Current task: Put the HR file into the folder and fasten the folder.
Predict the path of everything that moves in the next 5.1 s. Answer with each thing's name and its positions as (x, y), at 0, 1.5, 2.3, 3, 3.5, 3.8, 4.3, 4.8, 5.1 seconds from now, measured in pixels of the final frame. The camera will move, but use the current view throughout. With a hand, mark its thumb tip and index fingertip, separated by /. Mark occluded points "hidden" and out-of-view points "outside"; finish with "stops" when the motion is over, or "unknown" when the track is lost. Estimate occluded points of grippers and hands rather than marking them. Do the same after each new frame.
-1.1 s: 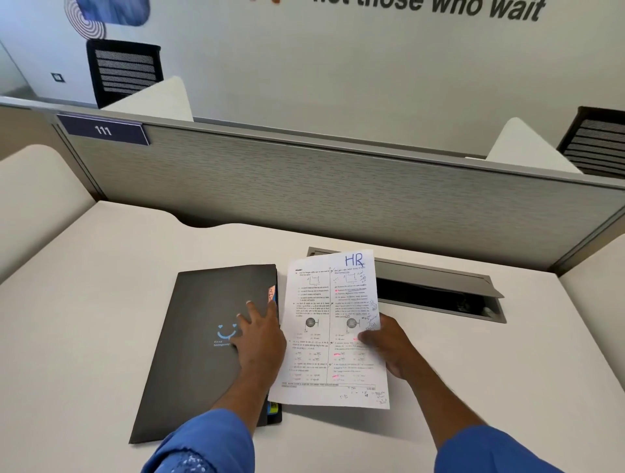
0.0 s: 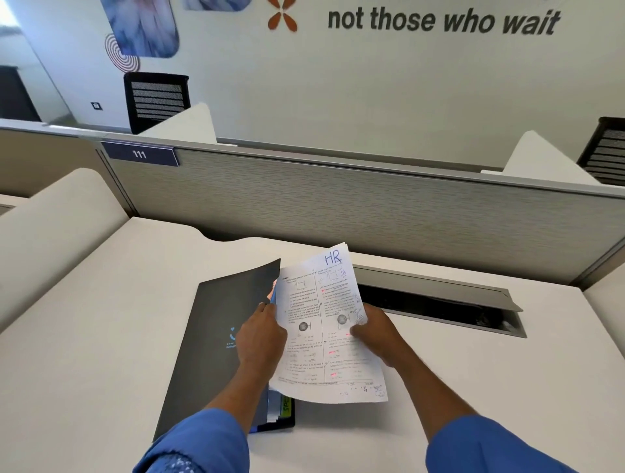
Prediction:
white printed sheet marked HR: (323, 327) (304, 336) (295, 335) (301, 344) (297, 336) (296, 338) hidden hidden hidden
black folder with smiley logo: (228, 351) (233, 347) (236, 348) (235, 347) (243, 346) (244, 346) (246, 345) (250, 348) (250, 349)
left hand: (271, 321)/(275, 308) (282, 315)/(281, 301) (283, 316)/(282, 315) (280, 313)/(282, 309) (286, 313)/(287, 310) (287, 313)/(288, 311) (293, 316)/(293, 313) (304, 330)/(300, 318) (301, 330)/(296, 329)
right hand: (356, 334)/(340, 314) (311, 340)/(298, 331) (294, 344)/(287, 333) (300, 330)/(294, 328) (294, 325)/(281, 324) (300, 332)/(292, 337) (300, 329)/(293, 333) (330, 325)/(334, 323) (319, 321)/(318, 325)

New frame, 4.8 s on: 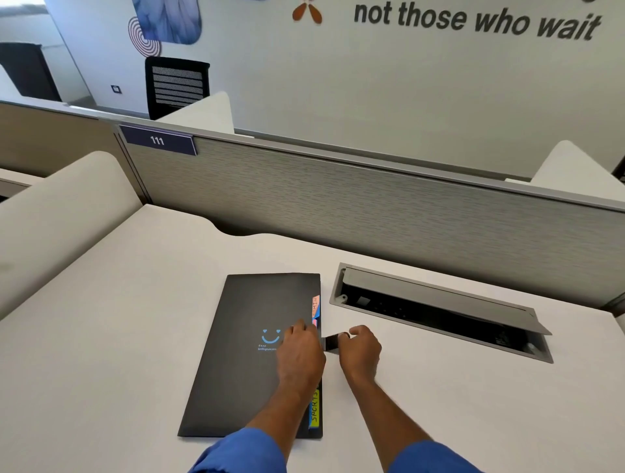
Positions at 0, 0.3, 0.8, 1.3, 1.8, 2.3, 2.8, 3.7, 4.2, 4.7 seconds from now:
black folder with smiley logo: (260, 351) (260, 352) (259, 353) (260, 353) (259, 353) (260, 353) (260, 353) (325, 393) (404, 430) (418, 431)
left hand: (317, 337)/(313, 324) (314, 337)/(308, 335) (287, 346)/(291, 350) (279, 340)/(281, 348) (284, 340)/(283, 342) (284, 339)/(284, 344) (262, 332)/(217, 323) (276, 364)/(266, 366) (346, 396)/(341, 392) (361, 396)/(360, 397)
right hand: (344, 333)/(348, 331) (333, 329)/(331, 333) (308, 333)/(309, 333) (297, 343)/(299, 343) (302, 346)/(300, 345) (295, 339)/(299, 341) (310, 334)/(315, 348) (383, 389)/(384, 395) (466, 431)/(467, 440) (475, 425)/(479, 436)

